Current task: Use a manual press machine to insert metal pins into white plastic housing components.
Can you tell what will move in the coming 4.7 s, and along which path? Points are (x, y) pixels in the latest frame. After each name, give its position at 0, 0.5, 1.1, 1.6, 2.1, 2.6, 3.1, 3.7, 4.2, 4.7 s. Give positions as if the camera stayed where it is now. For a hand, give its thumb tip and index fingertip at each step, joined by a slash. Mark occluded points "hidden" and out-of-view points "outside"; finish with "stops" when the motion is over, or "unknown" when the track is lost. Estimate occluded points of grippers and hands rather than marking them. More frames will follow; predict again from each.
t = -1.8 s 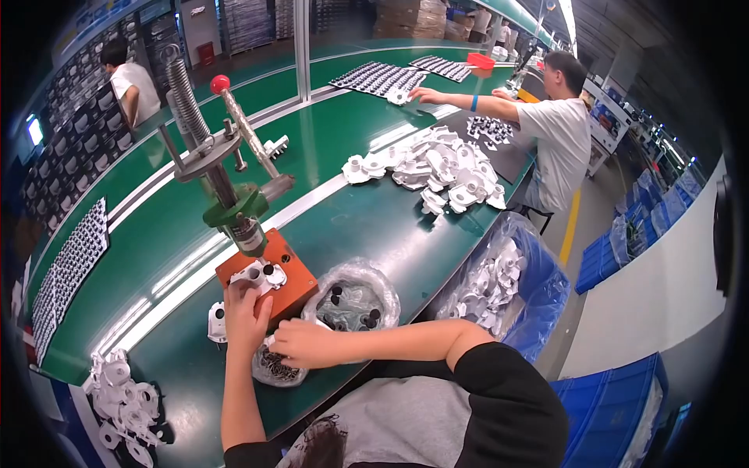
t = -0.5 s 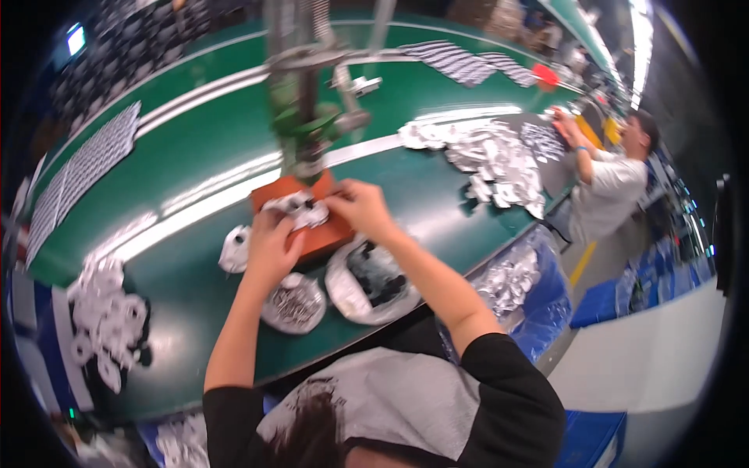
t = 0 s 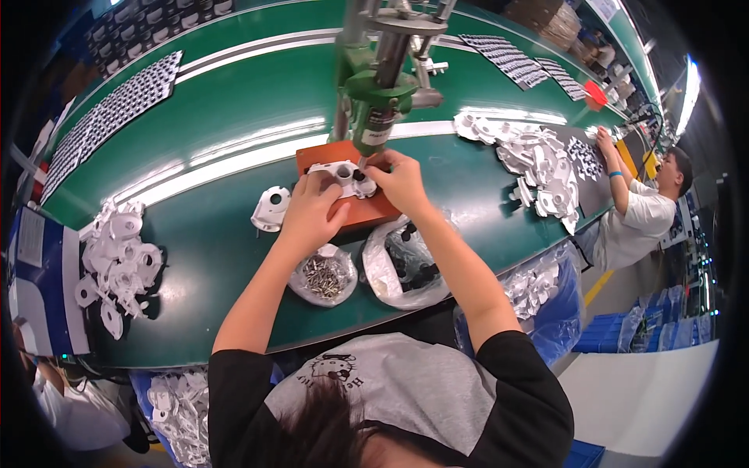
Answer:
press lever with red knob: (421, 64) (421, 64) (421, 64) (438, 29) (489, 108) (546, 145) (413, 36) stops
white plastic housing with black cap: (345, 179) (338, 178) (336, 181) (347, 178) (338, 181) (339, 177) (307, 179) (284, 115) stops
white plastic housing with tube: (522, 193) (522, 193) (522, 193) (522, 193) (522, 193) (522, 193) (522, 193) (523, 193) (492, 196) (470, 188)
white plastic plate with hole: hidden hidden hidden hidden hidden hidden hidden hidden (136, 257) (149, 231)
left hand: (343, 206)/(337, 193) (337, 208)/(332, 197) (341, 211)/(335, 196) (356, 204)/(346, 197) (345, 208)/(336, 197) (325, 185)/(316, 164) (290, 170)/(285, 168) (160, 218)/(134, 203) (142, 260)/(130, 254) (140, 238)/(120, 228)
right hand: (365, 168)/(367, 164) (355, 181)/(357, 172) (361, 205)/(358, 184) (487, 12)/(472, 6) (623, 156)/(613, 138) (561, 188)/(564, 129) (465, 157)/(466, 135) (498, 202)/(516, 187) (496, 202)/(496, 207) (463, 190)/(485, 189)

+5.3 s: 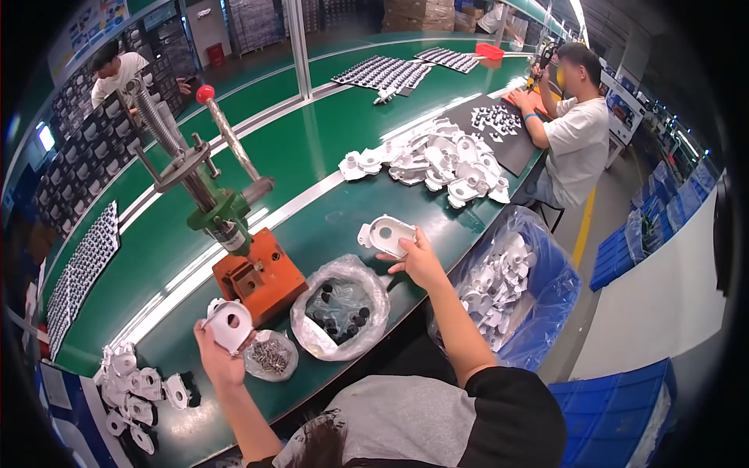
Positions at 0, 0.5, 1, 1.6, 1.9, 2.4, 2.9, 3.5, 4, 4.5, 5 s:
white plastic housing with tube: (387, 235) (311, 274) (319, 278) (312, 290) (308, 294) (307, 296) (307, 299) (308, 302) (320, 288) (245, 289) (248, 275)
white plastic plate with hole: (231, 324) (301, 288) (310, 289) (311, 294) (308, 297) (304, 302) (303, 305) (305, 307) hidden hidden hidden
left hand: (203, 325)/(205, 313) (299, 303)/(288, 282) (315, 314)/(309, 298) (315, 314)/(312, 303) (307, 313)/(306, 303) (289, 305)/(290, 296) (290, 305)/(295, 295) (295, 311)/(297, 302) (345, 324)/(327, 299) (230, 276)/(229, 277) (237, 265)/(231, 262)
right hand: (400, 238)/(397, 227) (356, 290)/(344, 273) (330, 299)/(335, 289) (329, 311)/(332, 301) (327, 318)/(330, 306) (321, 321)/(324, 307) (316, 329)/(318, 313) (323, 319)/(324, 310) (336, 297)/(338, 296) (337, 326)/(333, 310) (334, 310)/(329, 299)

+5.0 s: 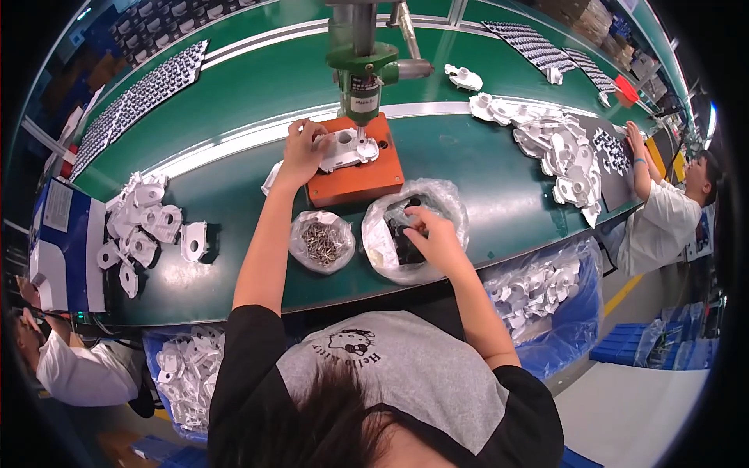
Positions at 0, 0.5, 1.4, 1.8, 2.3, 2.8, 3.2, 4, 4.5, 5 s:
press lever with red knob: (408, 33) (408, 33) (408, 33) (408, 33) (408, 33) (408, 33) (408, 33) (408, 33) (404, 23) (509, 53)
small black plastic cap: hidden (388, 151) (364, 146) stops
small metal pin: hidden hidden hidden hidden (325, 216) (375, 142) (374, 137) hidden hidden hidden
left hand: (328, 137)/(322, 131) (329, 144)/(325, 132) (336, 144)/(330, 122) (337, 143)/(330, 122) (336, 141)/(328, 121) (337, 143)/(330, 122) (336, 143)/(329, 122) (332, 158)/(331, 141) (361, 194)/(332, 151) (376, 194)/(351, 141)
right hand: (408, 229)/(409, 216) (396, 151)/(395, 145) (349, 186)/(355, 176) (320, 242)/(320, 235) (333, 213)/(323, 206) (380, 142)/(380, 137) (374, 138)/(377, 131) (372, 178)/(372, 152) outside (550, 31)/(560, 29)

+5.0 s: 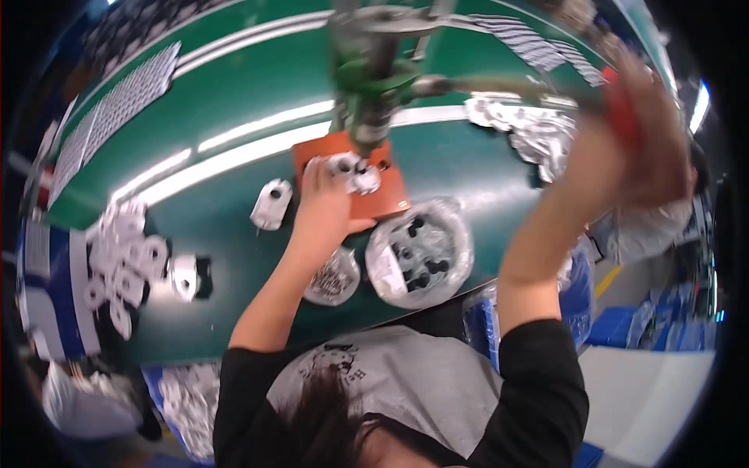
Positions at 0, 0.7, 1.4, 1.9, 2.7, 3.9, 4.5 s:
press lever with red knob: (532, 89) (455, 58) (406, 47) stops
white plastic housing with tube: (350, 172) (352, 174) (229, 119) stops
white plastic housing with tube: (480, 111) (480, 111) (480, 111) (448, 136) (424, 203) (390, 239) (330, 171)
white plastic plate with hole: (184, 276) (184, 276) (184, 276) (175, 289) (356, 276) (395, 282) hidden
left hand: (369, 221)/(340, 167) (334, 181)/(319, 154) (227, 174)/(210, 164) (210, 268)/(185, 257) (367, 283)/(327, 216) (371, 247)/(367, 220) (320, 154)/(324, 153)
right hand: (565, 54)/(576, 51) (481, 4)/outside (468, 143)/(473, 126) (448, 155)/(461, 143) (443, 247)/(445, 196) (385, 293)/(403, 246) (402, 255)/(400, 245)

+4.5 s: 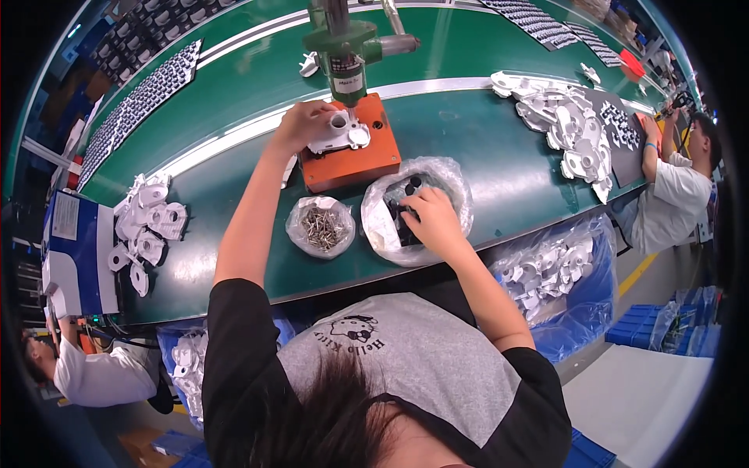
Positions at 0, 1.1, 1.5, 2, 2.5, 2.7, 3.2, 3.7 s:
left hand: (331, 114)/(335, 114) (332, 150)/(332, 139) stops
right hand: (408, 214)/(406, 203) (362, 136)/(361, 130) (354, 150)/(356, 125) (324, 220)/(323, 210) (384, 116)/(381, 113) (378, 118)/(374, 113) (372, 120)/(369, 113) (368, 121)/(371, 116)

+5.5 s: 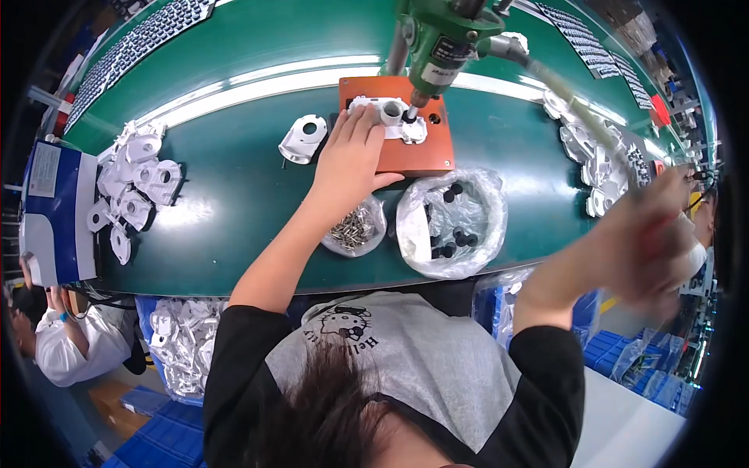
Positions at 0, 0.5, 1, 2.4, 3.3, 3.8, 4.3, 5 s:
press lever with red knob: (585, 117) (582, 57) (520, 15) (520, 15) (520, 15) (520, 15) (520, 15) hidden
white plastic housing with tube: (390, 118) (389, 117) (316, 54) (398, 46) hidden hidden hidden hidden
white plastic housing with tube: hidden hidden (554, 201) (465, 227) (376, 108) (391, 116) (399, 118) (401, 118)
left hand: (394, 173)/(379, 125) (380, 124)/(371, 94) (320, 63)/(306, 61) (433, 196)/(454, 192) (361, 88)/(352, 96) (373, 107)/(368, 90) (379, 128)/(376, 105) (385, 129)/(380, 103)
right hand: (643, 181)/(631, 155) outside (559, 188)/(572, 177) (491, 195)/(474, 186) (459, 211)/(462, 196) (447, 207)/(449, 201) (432, 116)/(433, 109) (417, 110)/(432, 93)

